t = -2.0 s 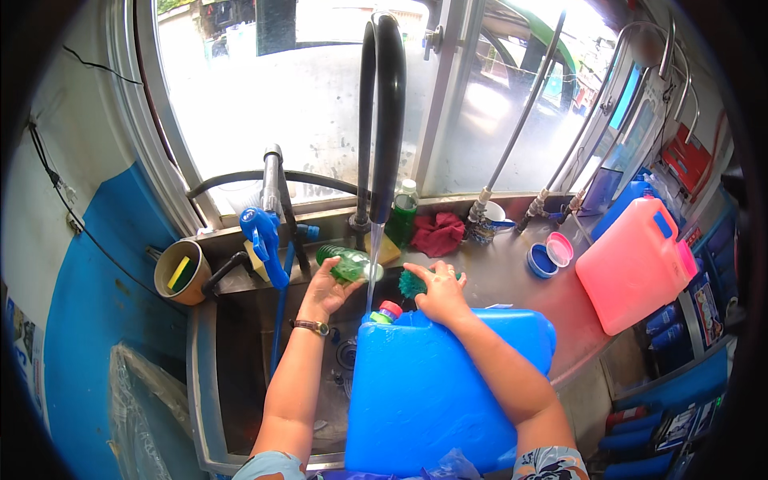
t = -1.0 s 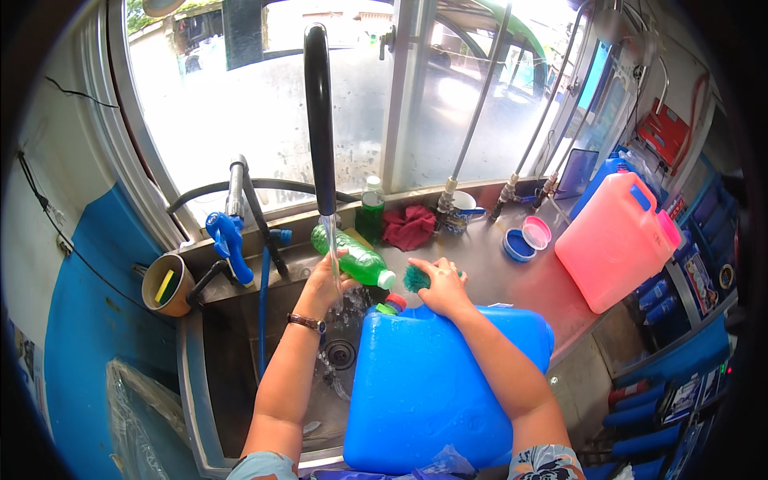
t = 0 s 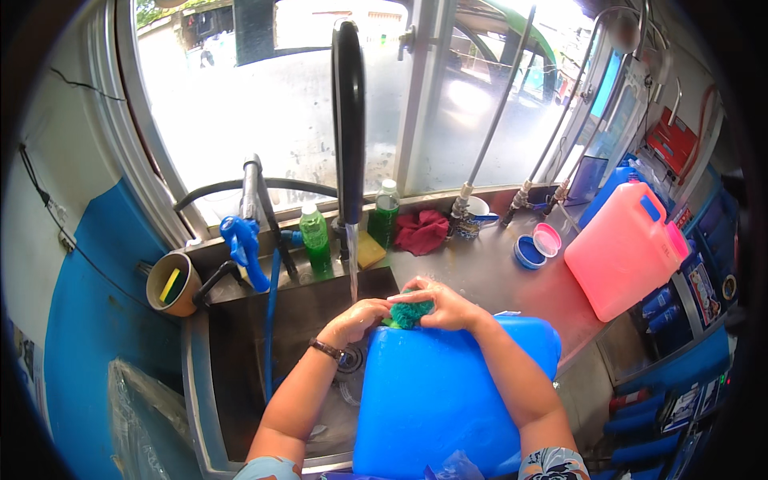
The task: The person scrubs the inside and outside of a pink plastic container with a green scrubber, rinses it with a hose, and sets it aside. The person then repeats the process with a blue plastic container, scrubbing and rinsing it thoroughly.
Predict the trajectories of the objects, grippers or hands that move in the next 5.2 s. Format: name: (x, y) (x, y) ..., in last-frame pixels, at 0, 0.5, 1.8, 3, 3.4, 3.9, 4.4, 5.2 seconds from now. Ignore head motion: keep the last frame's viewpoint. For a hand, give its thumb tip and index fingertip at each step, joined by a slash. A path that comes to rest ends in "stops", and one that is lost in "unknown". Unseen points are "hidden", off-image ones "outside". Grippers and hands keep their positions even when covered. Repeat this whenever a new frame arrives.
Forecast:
large blue plastic water container: (446, 397) (427, 389) stops
green hand scrub brush: (409, 312) (361, 311) (363, 314) (360, 319) (367, 304) (362, 310) (364, 314) (375, 295)
left hand: (388, 314)/(398, 310) (350, 315)/(359, 305) (351, 304)/(357, 307) (348, 310)/(356, 310) (348, 306)/(359, 307) (346, 308)/(357, 306) (349, 305)/(361, 308) (348, 301)/(358, 310)
right hand: (419, 319)/(389, 297) (365, 319)/(340, 302) (376, 317)/(350, 304) (374, 327)/(345, 315) (373, 312)/(347, 296) (374, 314)/(346, 297) (380, 320)/(347, 309) (386, 301)/(360, 285)

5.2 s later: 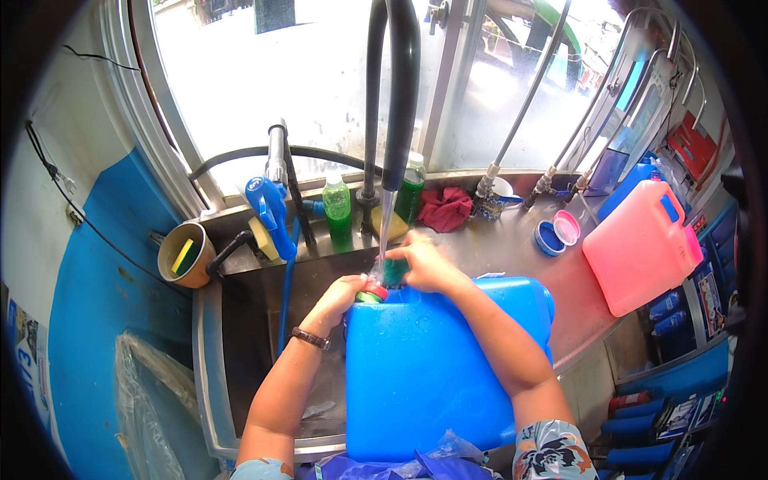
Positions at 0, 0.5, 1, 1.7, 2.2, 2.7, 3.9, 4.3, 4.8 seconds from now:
large blue plastic water container: (442, 368) (448, 364) (477, 315) (366, 322) (317, 327) (330, 341) (390, 350) (392, 335) (384, 336)
green hand scrub brush: (396, 270) (462, 244) stops
left hand: (369, 276)/(379, 285) (392, 287)/(389, 286) (431, 240)/(429, 229) (276, 342)/(298, 337) (186, 269)/(217, 258) (224, 272)/(238, 274) (278, 339)/(295, 333) (285, 319)/(295, 310) (328, 321)/(315, 299)
right hand: (408, 277)/(382, 260) (543, 280)/(556, 255) (552, 355)/(556, 351) (416, 313)/(415, 277) (425, 330)/(419, 319) (405, 373)/(397, 362) (434, 382)/(434, 377) (432, 366)/(444, 353) (404, 336)/(413, 327)

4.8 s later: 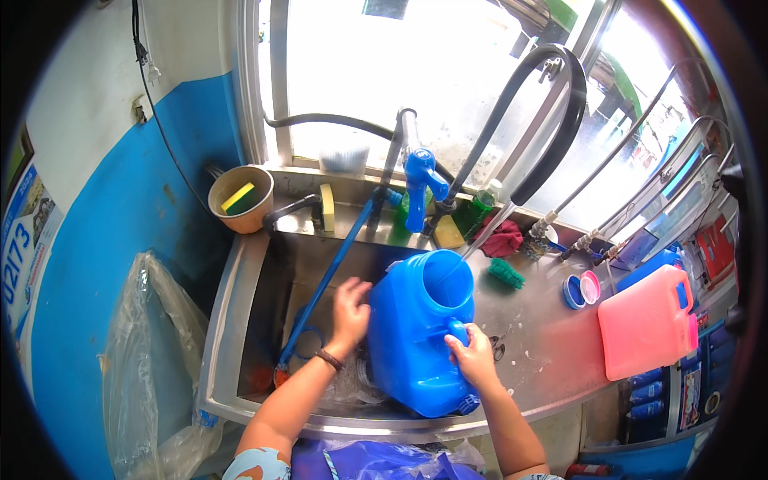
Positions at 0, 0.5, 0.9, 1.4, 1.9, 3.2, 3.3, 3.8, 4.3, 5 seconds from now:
large blue plastic water container: (422, 334) (415, 340) (411, 348) stops
long blue pipe brush with orange bristles: (326, 278) (297, 257) (392, 272) (562, 355) (503, 298) (440, 265) (438, 270) (443, 257) (448, 262) (451, 271)
left hand: (366, 306)/(360, 281) (301, 275)/(294, 274) (355, 320)/(352, 312) (416, 372)/(414, 362) (445, 342)/(433, 341) (441, 350)/(427, 347) (442, 352)/(426, 350) stops
right hand: (445, 338)/(452, 333) (417, 337)/(436, 333) (374, 340)/(380, 296) (686, 375)/(654, 401) (482, 290)/(485, 294) (428, 240)/(432, 258) (423, 245)/(430, 262) (429, 234)/(433, 252) (432, 233)/(439, 252) (442, 246)/(442, 258)

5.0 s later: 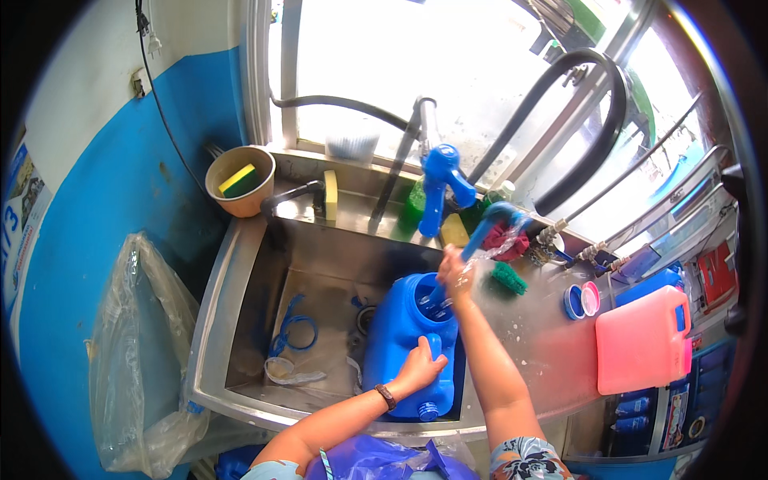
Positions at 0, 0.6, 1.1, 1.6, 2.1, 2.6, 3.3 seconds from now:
large blue plastic water container: (410, 347) (413, 344) (414, 345) (412, 340) (392, 332) (407, 284) (366, 320)
long blue pipe brush with orange bristles: (454, 271) (598, 290) (586, 294) (320, 237) stops
left hand: (441, 357)/(425, 351) (425, 349)/(417, 357) (422, 373)/(435, 371) (420, 368)/(436, 356) (298, 310)/(317, 299) (294, 301)/(305, 285) (299, 302)/(301, 300)
right hand: (448, 245)/(447, 257) (704, 268)/(686, 301) (737, 301)/(718, 332) (284, 284)/(310, 223) (502, 326)/(488, 319) (522, 315)/(499, 309) (443, 315)/(441, 295)

